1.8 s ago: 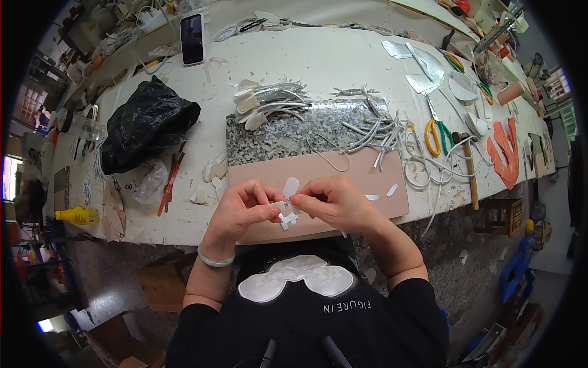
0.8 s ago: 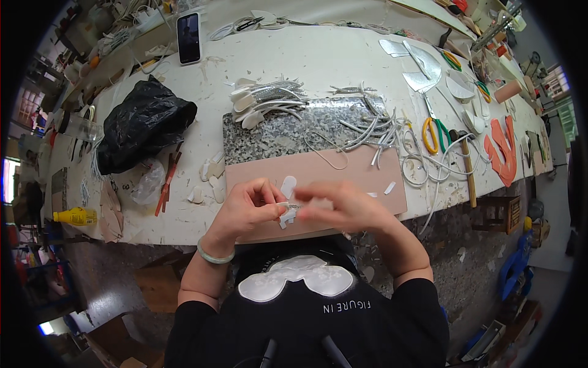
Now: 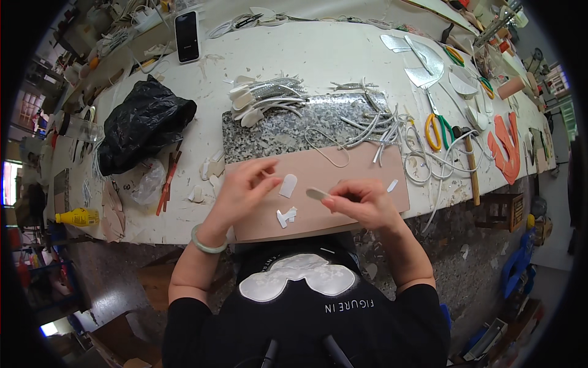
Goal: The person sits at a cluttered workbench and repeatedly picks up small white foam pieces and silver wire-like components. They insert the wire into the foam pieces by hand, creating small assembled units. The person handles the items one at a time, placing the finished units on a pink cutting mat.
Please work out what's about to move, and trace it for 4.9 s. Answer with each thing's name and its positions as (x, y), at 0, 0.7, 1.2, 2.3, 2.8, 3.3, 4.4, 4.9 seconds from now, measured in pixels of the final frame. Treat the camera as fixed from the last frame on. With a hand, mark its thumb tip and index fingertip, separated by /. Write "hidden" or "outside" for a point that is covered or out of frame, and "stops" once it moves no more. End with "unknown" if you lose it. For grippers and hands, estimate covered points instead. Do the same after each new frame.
beige oval tab: (316, 194) (288, 212) (285, 199) (284, 200) (239, 95) (242, 86) (242, 97) (242, 97)
short silver cord: (330, 197) (304, 209) (302, 197) (294, 200) (253, 91) (253, 83) hidden hidden
white rounded foam piece: (288, 185) (280, 186) (282, 197) (281, 199) (235, 94) (238, 86) hidden hidden
left hand: (278, 184)/(281, 162) (275, 188)/(284, 172) (277, 204)/(291, 183) (273, 198)/(278, 191) (208, 161)/(200, 144) (154, 121)/(154, 120) (141, 109)/(140, 110) (133, 113)/(133, 115)
right hand: (326, 202)/(324, 202) (307, 212)/(294, 202) (305, 202)/(314, 188) (291, 205)/(289, 192) (258, 99)/(247, 94) (260, 91)/(252, 83) (305, 162)/(302, 143) (309, 203)/(306, 195)

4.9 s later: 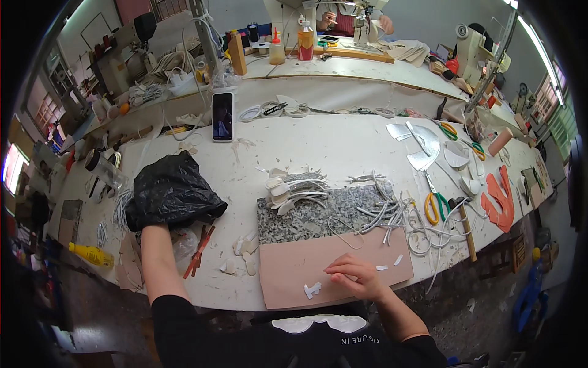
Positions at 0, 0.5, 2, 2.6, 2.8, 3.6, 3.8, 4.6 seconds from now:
stack of white foam pieces: hidden (196, 220) (293, 265) (296, 262) (291, 261) (287, 262) (292, 262) (280, 259)
left hand: (164, 177)/(163, 178) (190, 213)/(197, 213) (300, 270)/(297, 251) (289, 259)/(287, 245) (290, 258)/(288, 246) (292, 261)/(290, 250) (295, 260)/(293, 250) (278, 252)/(286, 243)
right hand: (332, 279)/(330, 272) (311, 287)/(307, 280) (312, 266)/(305, 259) (315, 268)/(310, 252) (317, 265)/(310, 251) (314, 253)/(311, 246) (309, 262)/(304, 255) (312, 250)/(311, 238)

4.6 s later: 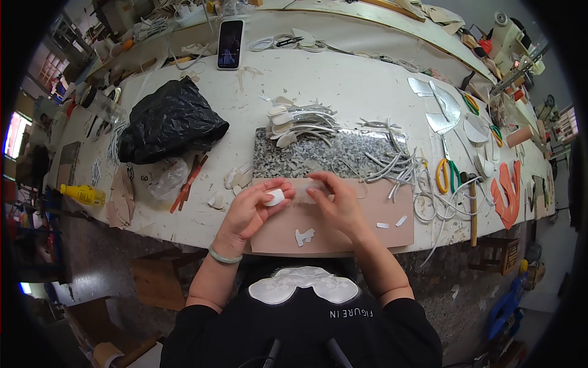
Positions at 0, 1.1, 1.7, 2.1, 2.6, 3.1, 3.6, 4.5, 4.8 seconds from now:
stack of white foam pieces: (274, 197) (289, 209) (294, 205) (283, 206) (290, 205) (294, 202) (284, 198) (318, 182) (318, 182)
white rounded foam piece: hidden hidden hidden hidden hidden hidden hidden (294, 209) (287, 195)
left hand: (272, 189)/(282, 179) (286, 201)/(299, 194) (291, 194)/(299, 193) (280, 202)/(289, 190) (281, 205)/(301, 195) (290, 197)/(298, 195) (283, 199)/(290, 193) (281, 200)/(293, 203) (283, 202)/(286, 191)
right hand: (309, 191)/(311, 178) (302, 212)/(292, 195) (316, 209)/(314, 195) (311, 200)/(314, 180) (299, 213)/(290, 198) (321, 206)/(320, 193) (328, 195)/(326, 185) (307, 215)/(302, 204) (325, 194)/(319, 179)

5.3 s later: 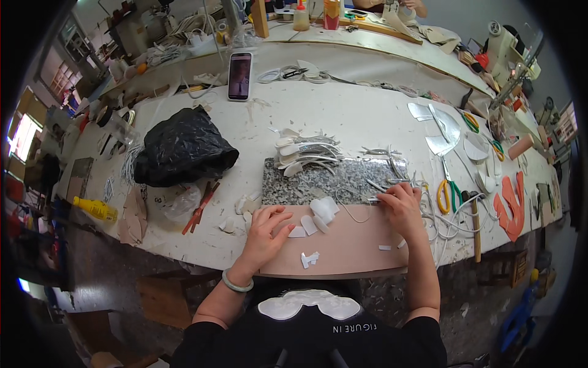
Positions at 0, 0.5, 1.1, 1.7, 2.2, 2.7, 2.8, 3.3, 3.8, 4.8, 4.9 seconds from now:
thin looped string: (356, 213) (351, 207) (389, 171) (418, 140) stops
short silver cord: hidden hidden hidden (386, 190) (379, 199) (329, 231) (327, 232) (297, 229) (306, 229) (347, 243) (349, 241)
beige oval tab: hidden hidden hidden hidden hidden hidden (242, 224) (282, 225) (299, 228) (323, 226) (325, 226)
left hand: (291, 228)/(290, 216) (247, 217)/(240, 206) (233, 224)/(222, 212) (242, 211)/(237, 202) (248, 215)/(242, 210) (249, 230)/(243, 219) (246, 230)/(241, 217) (276, 232)/(271, 208) (294, 232)/(300, 229) (307, 231)/(316, 230) (308, 232)/(316, 230)
right hand: (385, 203)/(382, 196) (350, 199)/(357, 195) (410, 160)/(412, 146) (388, 185)/(387, 176) (379, 203)/(377, 188) (319, 240)/(316, 220) (314, 243)/(311, 224) (290, 231)/(286, 212) (315, 235)/(306, 221) (334, 244)/(333, 227) (334, 239)/(336, 220)

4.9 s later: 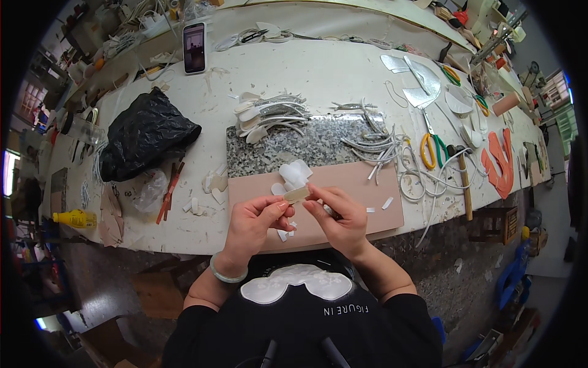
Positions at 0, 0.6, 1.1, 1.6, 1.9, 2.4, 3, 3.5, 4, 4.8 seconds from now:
short silver cord: (326, 209) (312, 216) (306, 211) (305, 218) (304, 219) (301, 220) (308, 221) (293, 227) stops
beige oval tab: (297, 194) (293, 208) (293, 211) (296, 218) (295, 218) (292, 221) (292, 219) (278, 230) stops
white rounded foam piece: (278, 189) (278, 189) (278, 189) (278, 189) (278, 189) (278, 189) (266, 205) (272, 217) (276, 230) (278, 235)
left hand: (279, 203)/(289, 199) (294, 215)/(294, 192) (287, 214)/(291, 202) (290, 217)/(293, 208) (289, 216)/(292, 208) (291, 220)/(292, 210) (270, 209)/(264, 195) (275, 220)/(284, 203) (271, 218)/(294, 221) (278, 222)/(294, 229)
right hand: (309, 208)/(308, 187) (310, 223)/(308, 199) (313, 218)/(308, 207) (312, 224)/(307, 218) (311, 226)/(307, 221) (302, 228)/(303, 223) (309, 229)/(302, 217) (299, 231)/(297, 222) stops

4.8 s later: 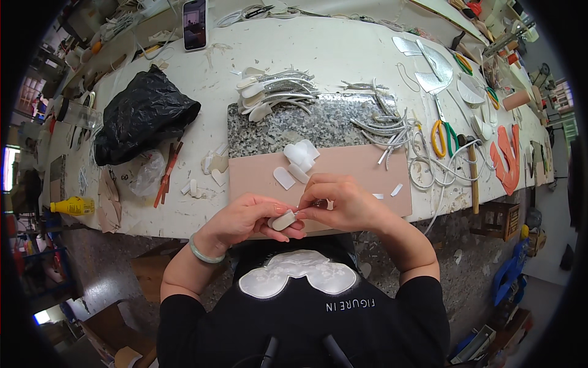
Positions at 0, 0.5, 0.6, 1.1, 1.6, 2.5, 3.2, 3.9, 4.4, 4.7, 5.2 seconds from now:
short silver cord: (297, 213) (295, 212) (294, 212) (290, 199) (268, 80) hidden hidden hidden hidden hidden hidden
beige oval tab: (283, 221) (286, 215) (287, 215) (280, 201) (247, 87) (242, 86) stops
white rounded foam piece: (281, 219) (286, 215) (287, 215) (281, 200) (252, 87) hidden hidden hidden hidden hidden hidden
white rounded foam piece: (284, 178) (284, 178) (284, 178) (284, 178) (284, 178) (284, 178) (281, 181) (268, 190) stops
short silver cord: hidden hidden hidden hidden hidden (382, 97) (378, 99) (302, 173) (299, 179) (271, 179) (266, 171)
beige oval tab: hidden hidden hidden hidden hidden hidden hidden hidden (211, 157) (261, 177) (260, 163)
left hand: (282, 206)/(298, 214) (288, 216)/(300, 213) (287, 215)/(299, 212) (281, 202)/(287, 200) (207, 175)/(204, 160) (208, 167)/(203, 157) (279, 181)/(270, 175) (250, 177)/(247, 167) (214, 162)/(209, 161) (256, 183)/(259, 175) (253, 175)/(257, 174)
right hand: (305, 215)/(306, 208) (304, 215)/(307, 208) (303, 215)/(306, 207) (299, 201)/(297, 194) (271, 80)/(267, 77) (381, 95)/(387, 90) (372, 104)/(372, 94) (299, 179)/(303, 169) (290, 185)/(292, 175) (275, 184)/(264, 171) (277, 175)/(270, 169)

